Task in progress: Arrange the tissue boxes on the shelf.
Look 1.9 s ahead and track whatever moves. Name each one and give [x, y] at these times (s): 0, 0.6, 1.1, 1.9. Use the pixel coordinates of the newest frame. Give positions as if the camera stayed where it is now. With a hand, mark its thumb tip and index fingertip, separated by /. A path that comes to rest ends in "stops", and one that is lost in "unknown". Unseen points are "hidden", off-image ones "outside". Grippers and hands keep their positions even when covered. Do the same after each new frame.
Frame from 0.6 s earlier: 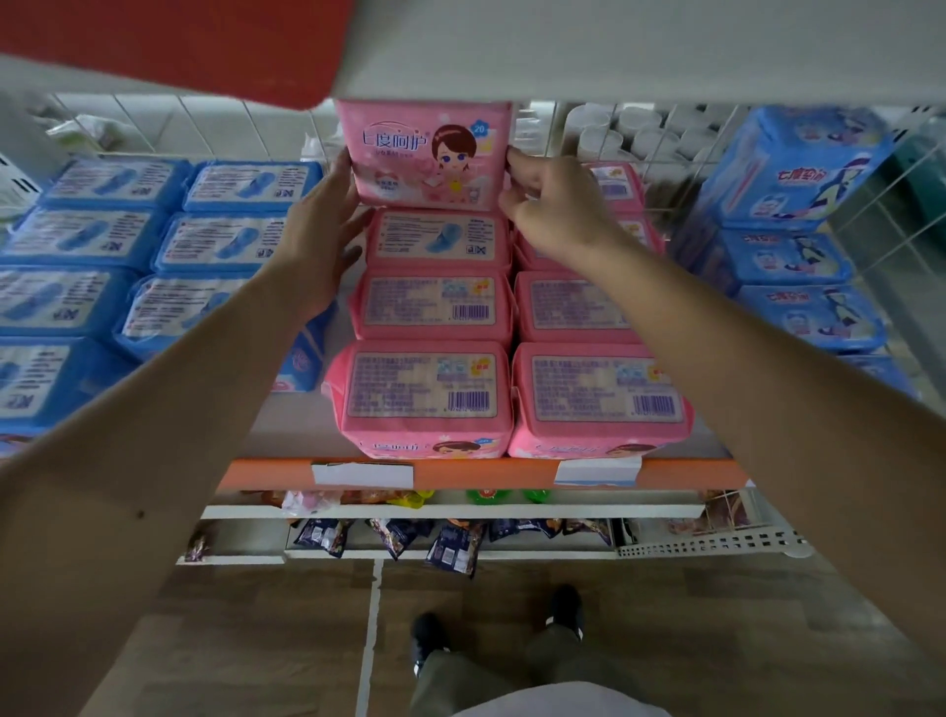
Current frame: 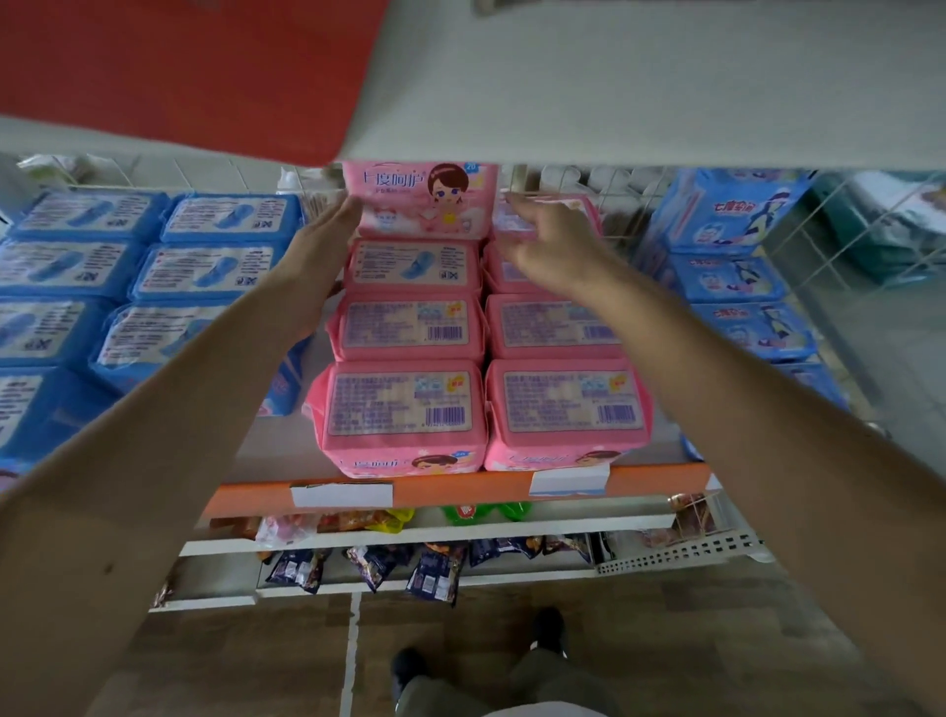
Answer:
left hand: [362, 187]/[366, 202] [365, 402]/[360, 351] [414, 479]/[344, 368] [423, 520]/[407, 433]
right hand: [496, 240]/[503, 191] [580, 391]/[614, 324] [550, 481]/[644, 369] [496, 488]/[575, 391]

